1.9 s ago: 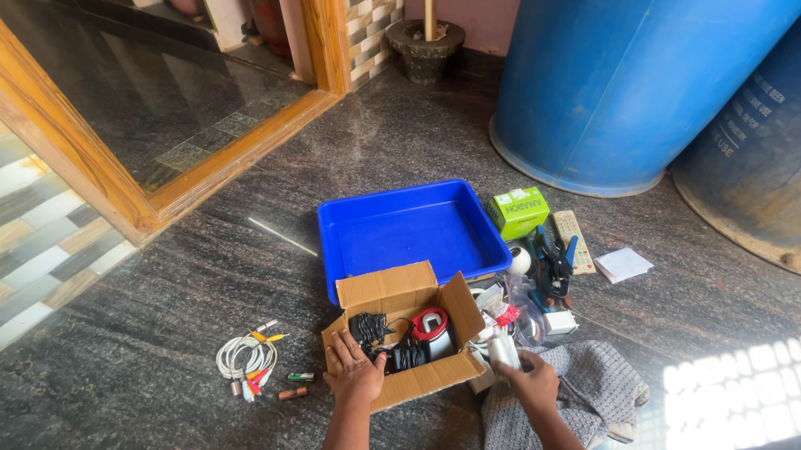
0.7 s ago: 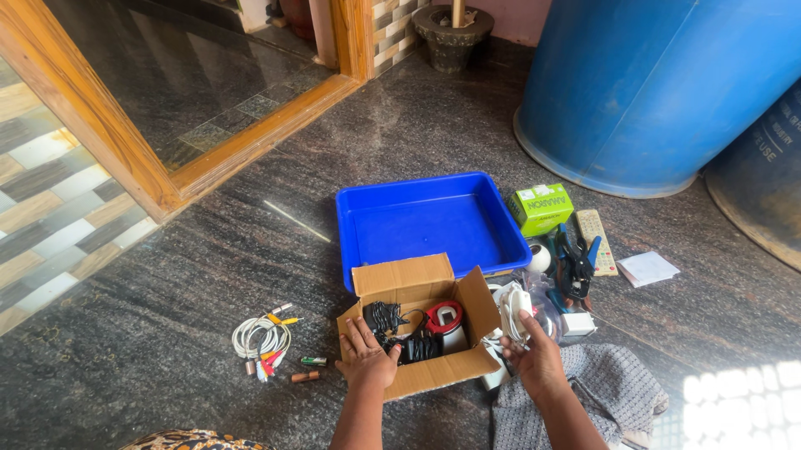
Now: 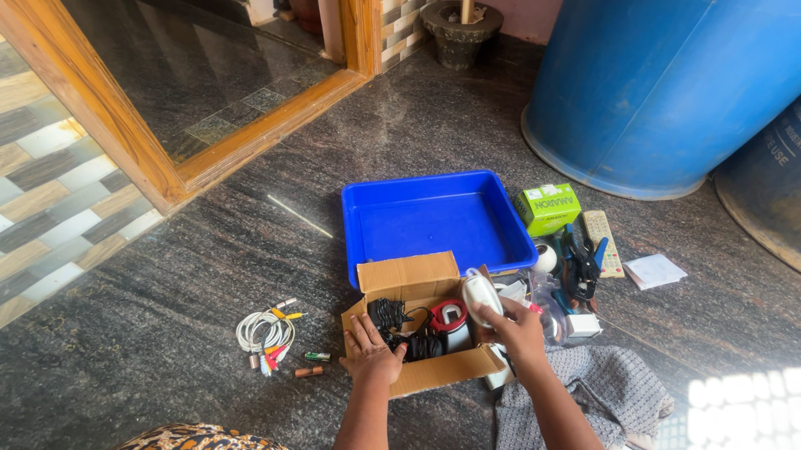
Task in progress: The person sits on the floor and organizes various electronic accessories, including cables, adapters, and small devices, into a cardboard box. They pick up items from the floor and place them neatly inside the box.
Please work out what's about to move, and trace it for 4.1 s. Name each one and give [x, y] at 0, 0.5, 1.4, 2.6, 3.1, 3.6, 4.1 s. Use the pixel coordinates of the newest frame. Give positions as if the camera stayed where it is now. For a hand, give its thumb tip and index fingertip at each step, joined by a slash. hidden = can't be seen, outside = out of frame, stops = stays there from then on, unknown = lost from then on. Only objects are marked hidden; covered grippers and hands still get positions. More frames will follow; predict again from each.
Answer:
white charger with wrapped cable: [481, 297] [449, 321] [436, 309] [420, 305] [419, 307] [417, 307] [412, 308]
right hand: [480, 307]/[484, 301] [446, 330]/[460, 306] [432, 326]/[444, 294] [424, 323]/[426, 297] [422, 328]/[425, 299] [424, 323]/[418, 299] [425, 330]/[407, 310]

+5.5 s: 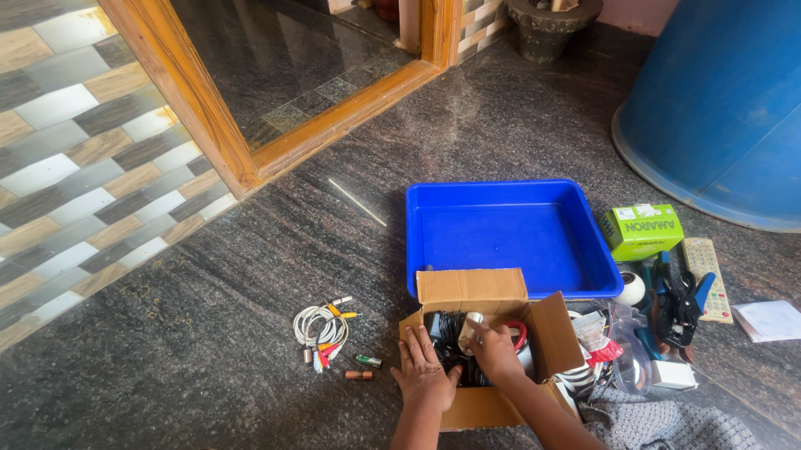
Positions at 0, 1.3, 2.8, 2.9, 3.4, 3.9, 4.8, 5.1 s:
white two-pin power adapter: hidden [569, 429] hidden hidden [611, 381] [623, 411] [598, 416] [606, 418]
left hand: [460, 368]/[418, 324] [462, 368]/[436, 326] [462, 366]/[429, 322] stops
right hand: [471, 342]/[470, 318] [589, 321]/[589, 306] [549, 428]/[580, 404] [548, 427]/[581, 403] [586, 396]/[640, 359] [600, 418]/[642, 416] [601, 413]/[596, 419] [624, 411]/[617, 402]

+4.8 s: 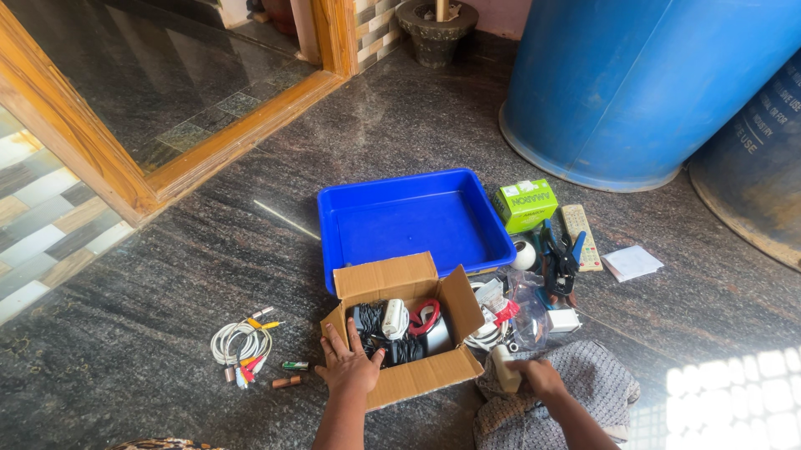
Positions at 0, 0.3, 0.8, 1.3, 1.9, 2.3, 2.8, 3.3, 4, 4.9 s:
white two-pin power adapter: [506, 369] [512, 368] [514, 362] [512, 361] [519, 317] [503, 283] [494, 283] [502, 293] [461, 284] [428, 288]
right hand: [510, 367]/[509, 374] [528, 360]/[523, 355] [503, 377]/[523, 353] [506, 370]/[525, 348] [536, 312]/[520, 303] [501, 288]/[511, 272] [494, 287]/[499, 275] [500, 293]/[503, 284] [464, 289]/[468, 273] [444, 280]/[438, 278]

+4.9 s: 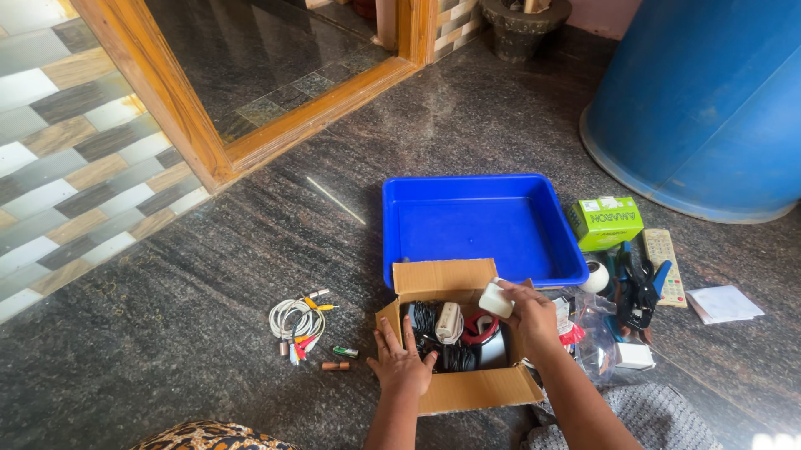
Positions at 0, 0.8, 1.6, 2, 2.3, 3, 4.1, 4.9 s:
white two-pin power adapter: [497, 300] [481, 305] [468, 303] stops
right hand: [511, 292]/[503, 289] [483, 307]/[490, 296] [467, 305]/[470, 291] [463, 304]/[468, 290] [463, 307]/[468, 295] [477, 316]/[478, 295] [485, 307]/[485, 304] [467, 319]/[473, 308]

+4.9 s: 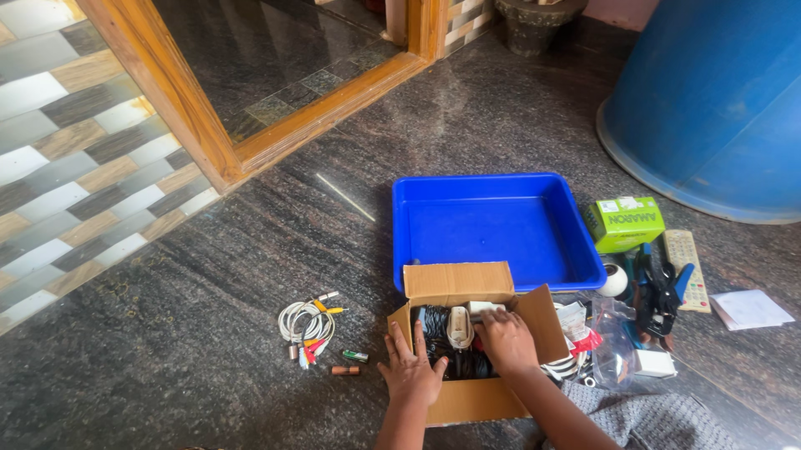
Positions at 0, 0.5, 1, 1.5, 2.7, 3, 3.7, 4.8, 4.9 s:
white power adapter block: [655, 364] [655, 364] [655, 364] [655, 364] [655, 360] [650, 359] [645, 356] [577, 394] [577, 393]
right hand: [480, 324]/[485, 312] [459, 331]/[472, 331] [458, 334]/[473, 327] [472, 317]/[483, 303] [652, 372]/[664, 348] [647, 374]/[657, 346] [636, 359]/[650, 340] [577, 385]/[581, 381] [587, 375]/[584, 369]

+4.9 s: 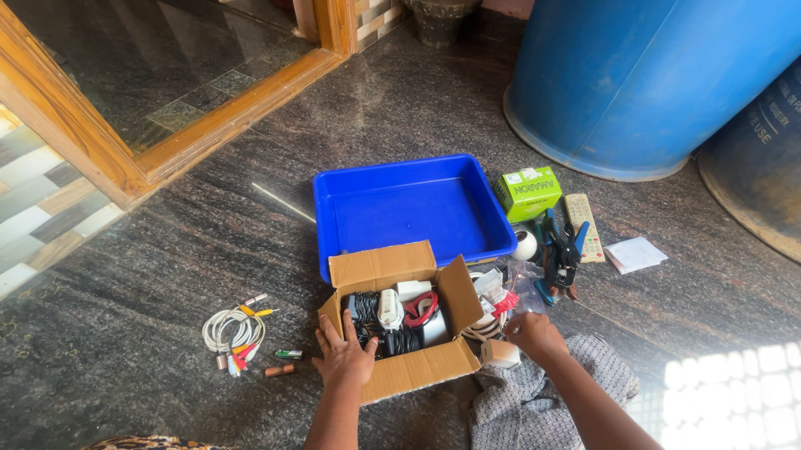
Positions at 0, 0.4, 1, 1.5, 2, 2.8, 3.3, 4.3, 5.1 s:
white power adapter block: [501, 354] [492, 348] [498, 342] [515, 279] [453, 270] [427, 286] stops
right hand: [507, 336]/[505, 331] [487, 359]/[484, 330] [492, 336]/[498, 316] [524, 275]/[524, 270] [461, 264]/[469, 263] [432, 298]/[429, 272] [433, 292]/[425, 270] [420, 298]/[420, 282] [423, 307]/[419, 282]

